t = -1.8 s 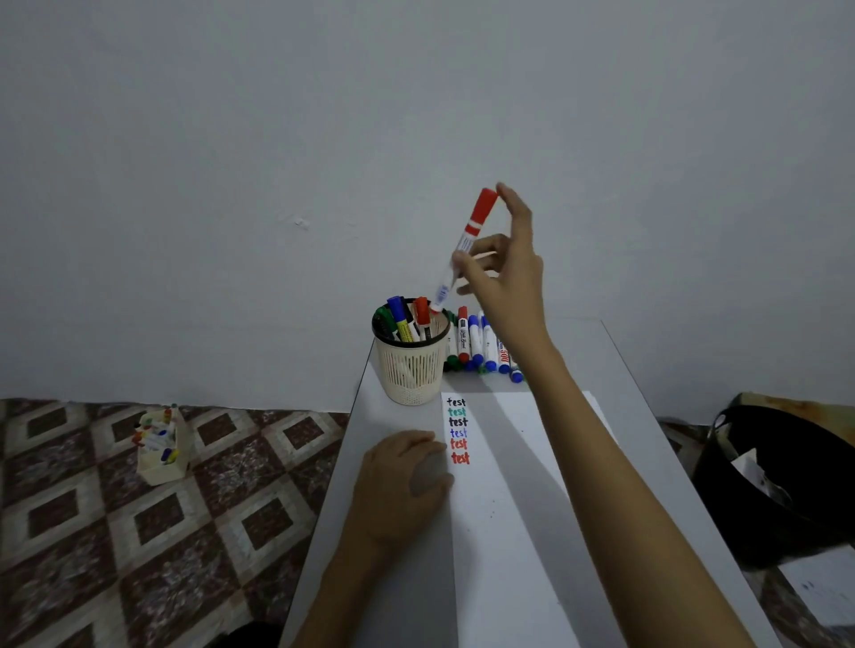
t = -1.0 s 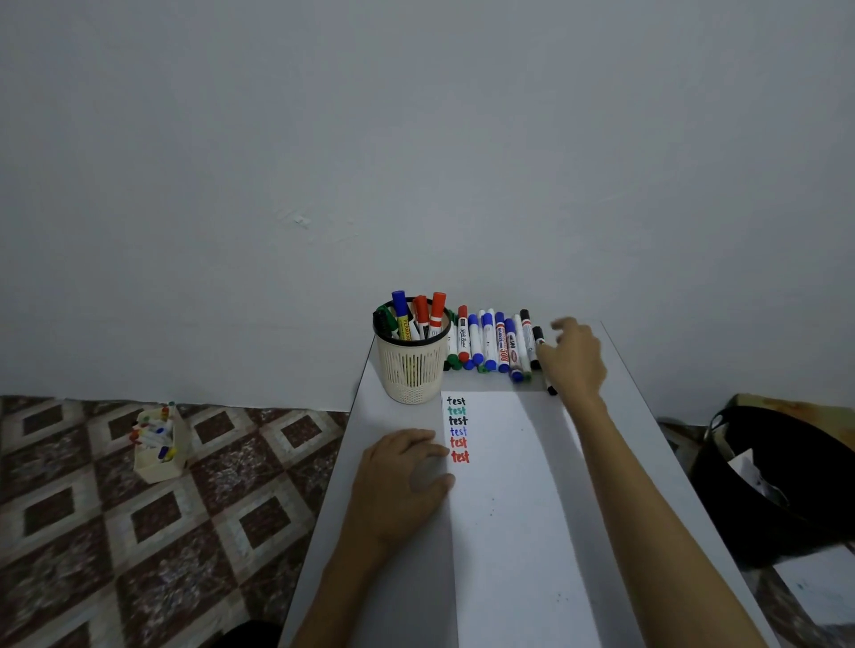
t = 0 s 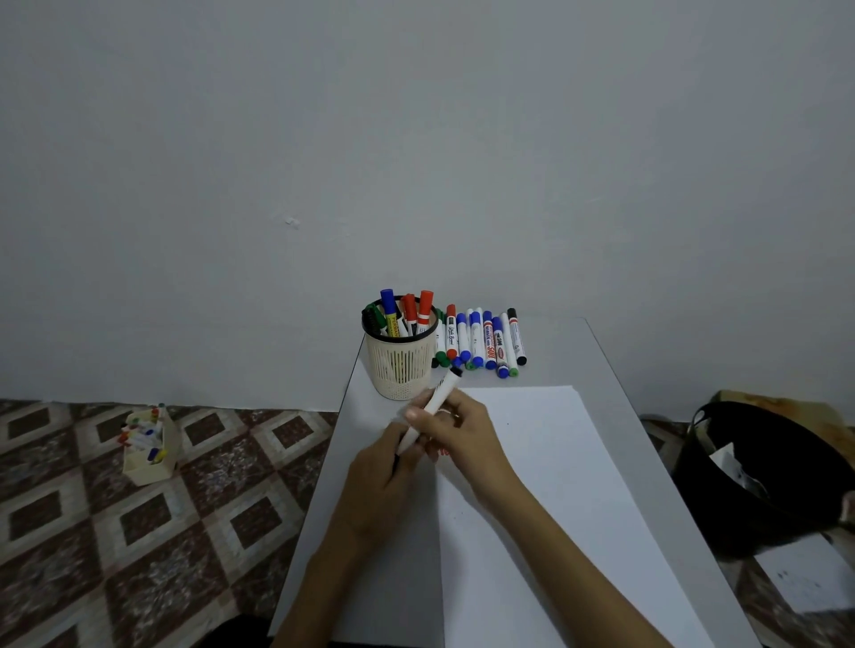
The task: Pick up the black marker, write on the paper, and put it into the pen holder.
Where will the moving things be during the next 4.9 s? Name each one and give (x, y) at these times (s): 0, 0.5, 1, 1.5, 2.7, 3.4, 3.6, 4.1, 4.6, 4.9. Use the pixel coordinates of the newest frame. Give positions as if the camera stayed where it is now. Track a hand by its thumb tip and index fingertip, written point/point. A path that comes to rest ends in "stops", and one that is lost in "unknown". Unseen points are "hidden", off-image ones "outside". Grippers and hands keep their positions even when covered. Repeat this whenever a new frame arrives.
slim black-capped white marker: (427, 413) (428, 406) (495, 405) (490, 420) (491, 423) (499, 419) (497, 419) (514, 414) (489, 413) (481, 423)
left hand: (420, 439)/(429, 437) (417, 434)/(425, 427) (434, 458)/(427, 440) (440, 461)/(432, 438) (439, 461)/(431, 438) (442, 463)/(432, 438) (442, 464)/(433, 440) (413, 450)/(426, 429) (417, 452)/(416, 428) (413, 450)/(414, 427)
right hand: (414, 406)/(417, 401) (416, 400)/(414, 396) (463, 399)/(465, 393) (443, 433)/(460, 430) (443, 430)/(460, 433) (452, 429)/(470, 431) (452, 423)/(470, 428) (459, 418)/(480, 424) (477, 410)/(479, 407) (470, 420)/(477, 421)

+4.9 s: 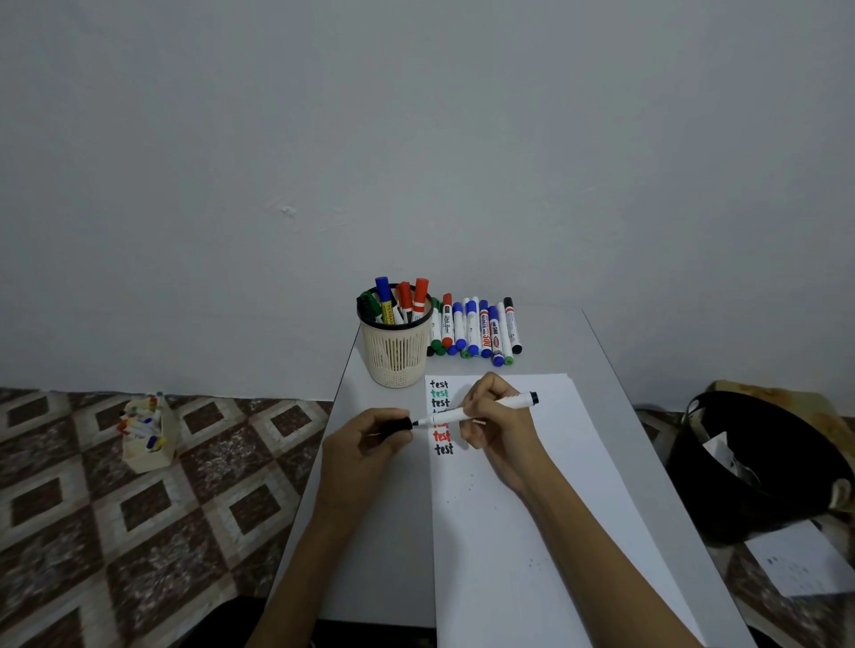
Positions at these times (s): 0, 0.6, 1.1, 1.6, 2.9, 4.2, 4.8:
slim black-capped white marker: (474, 410) (445, 418) (436, 432) (433, 428) (408, 302) stops
black-capped marker with red label: (512, 326) (512, 326) (512, 326) (512, 326) hidden (435, 394) (441, 396)
left hand: (407, 436)/(408, 413) (401, 429)/(397, 413) (408, 442)/(404, 423) (407, 434)/(401, 414) (418, 437)/(402, 401) (416, 422)/(424, 415) (415, 424)/(428, 424)
right hand: (463, 406)/(470, 408) (450, 419)/(448, 408) (441, 427)/(437, 423) (419, 432)/(415, 415) (500, 318)/(499, 300) (440, 382)/(433, 374) (425, 395)/(423, 399)

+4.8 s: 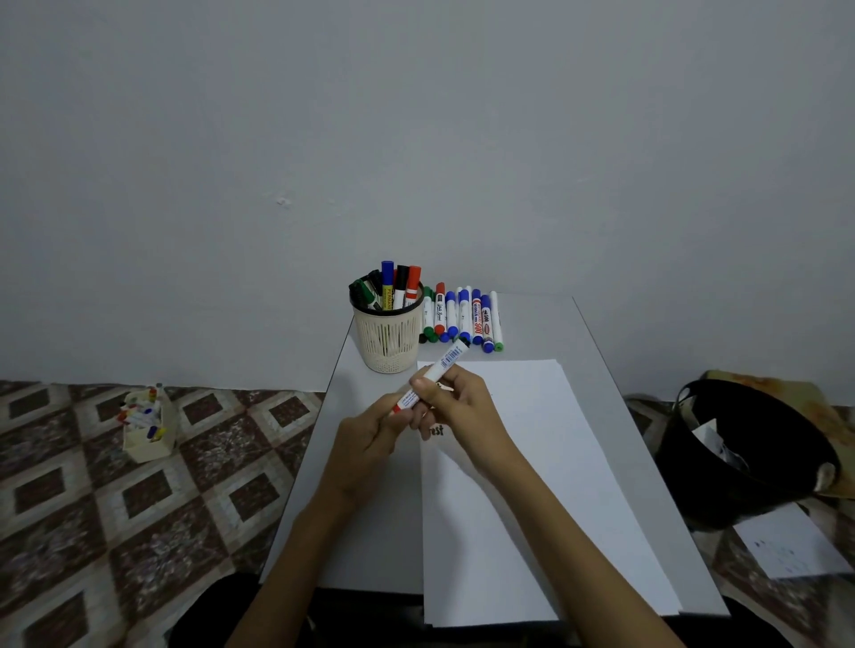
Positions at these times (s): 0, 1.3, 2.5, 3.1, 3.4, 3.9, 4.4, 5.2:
black-capped marker with red label: (430, 378) (475, 403) (484, 401) (483, 400) (482, 402) (498, 393) (469, 400) (446, 407)
left hand: (405, 404)/(418, 405) (420, 430)/(423, 411) (419, 429)/(421, 410) (421, 429)/(421, 410) (421, 430)/(421, 411) (400, 414)/(397, 373) (394, 411)/(397, 391) (398, 419)/(400, 399)
right hand: (415, 377)/(413, 382) (430, 424)/(444, 417) (438, 415)/(455, 415) (442, 413)/(458, 415) (442, 415)/(457, 416) (467, 381)/(467, 378) (457, 397)/(466, 396) (437, 406)/(443, 401)

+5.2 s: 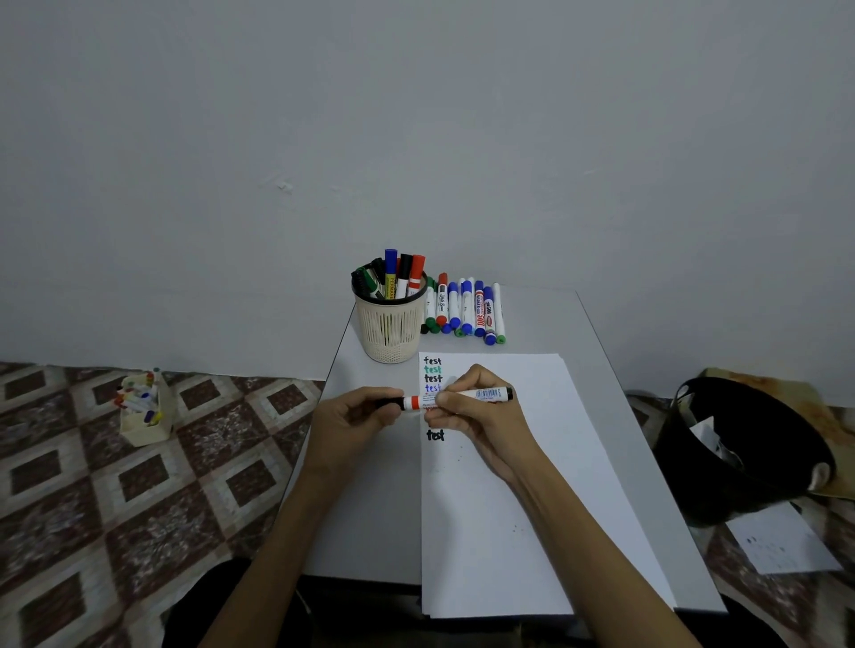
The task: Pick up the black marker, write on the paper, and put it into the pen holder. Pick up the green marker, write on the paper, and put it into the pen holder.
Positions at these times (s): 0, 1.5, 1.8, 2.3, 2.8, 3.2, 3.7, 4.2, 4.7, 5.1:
black-capped marker with red label: (448, 398) (451, 226) (417, 262) (408, 270) stops
white marker with light green end: (500, 313) (500, 313) (500, 313) (502, 311) (504, 310) (480, 348) (428, 367) (493, 358) (482, 396) (478, 401)
left hand: (398, 409)/(402, 390) (421, 414)/(415, 377) (420, 417)/(414, 381) (420, 420)/(416, 383) (425, 423)/(420, 390) (428, 407)/(403, 365) (410, 401)/(415, 399) (401, 396)/(411, 384) (419, 420)/(421, 404) (420, 419)/(419, 405)
right hand: (438, 397)/(445, 392) (442, 235)/(449, 232) (408, 272)/(426, 246) (485, 287)/(486, 262) (506, 331)/(510, 319) (525, 300)/(518, 294) (403, 378)/(406, 380) (446, 348)/(460, 353) (428, 412)/(448, 411) (426, 420)/(443, 415)

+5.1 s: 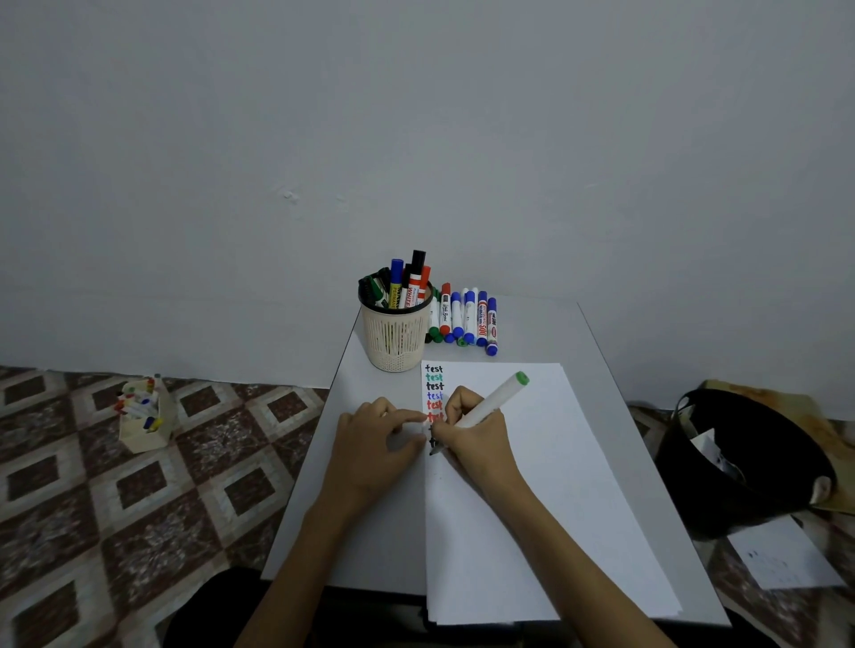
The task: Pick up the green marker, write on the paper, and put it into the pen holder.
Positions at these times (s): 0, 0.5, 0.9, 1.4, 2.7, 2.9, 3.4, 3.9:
white marker with light green end: (482, 410) (483, 409) (487, 410) (489, 408) (498, 400) (492, 399) (460, 409) (458, 407)
left hand: (424, 428)/(423, 414) (425, 429)/(423, 414) (424, 428)/(424, 411) (427, 429)/(424, 411) (408, 411)/(399, 372) (411, 421)/(408, 396) (409, 421)/(414, 402) (412, 416)/(417, 400)
right hand: (430, 429)/(447, 424) (431, 432)/(448, 426) (435, 427)/(454, 426) (437, 426)/(455, 426) (469, 391)/(466, 380) (474, 394)/(478, 392) (443, 407)/(449, 403) (441, 400)/(447, 400)

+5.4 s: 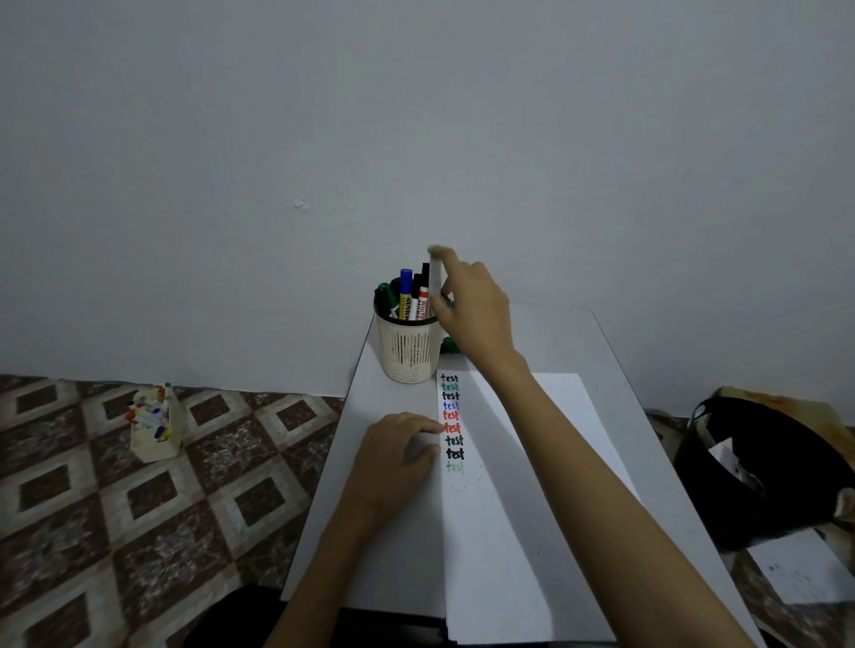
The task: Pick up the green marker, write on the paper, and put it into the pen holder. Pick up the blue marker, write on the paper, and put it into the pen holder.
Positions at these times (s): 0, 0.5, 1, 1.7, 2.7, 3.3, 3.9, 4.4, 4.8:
blue-capped white marker: hidden (506, 332) (534, 331) (455, 397) (506, 431) stops
right hand: (435, 290)/(434, 246) (495, 361)/(508, 342) (551, 308)/(557, 306) (435, 402)/(442, 401) (460, 447)/(480, 447) (454, 451)/(473, 449) (455, 455)/(473, 453) (459, 450)/(480, 451) (462, 451)/(480, 453)

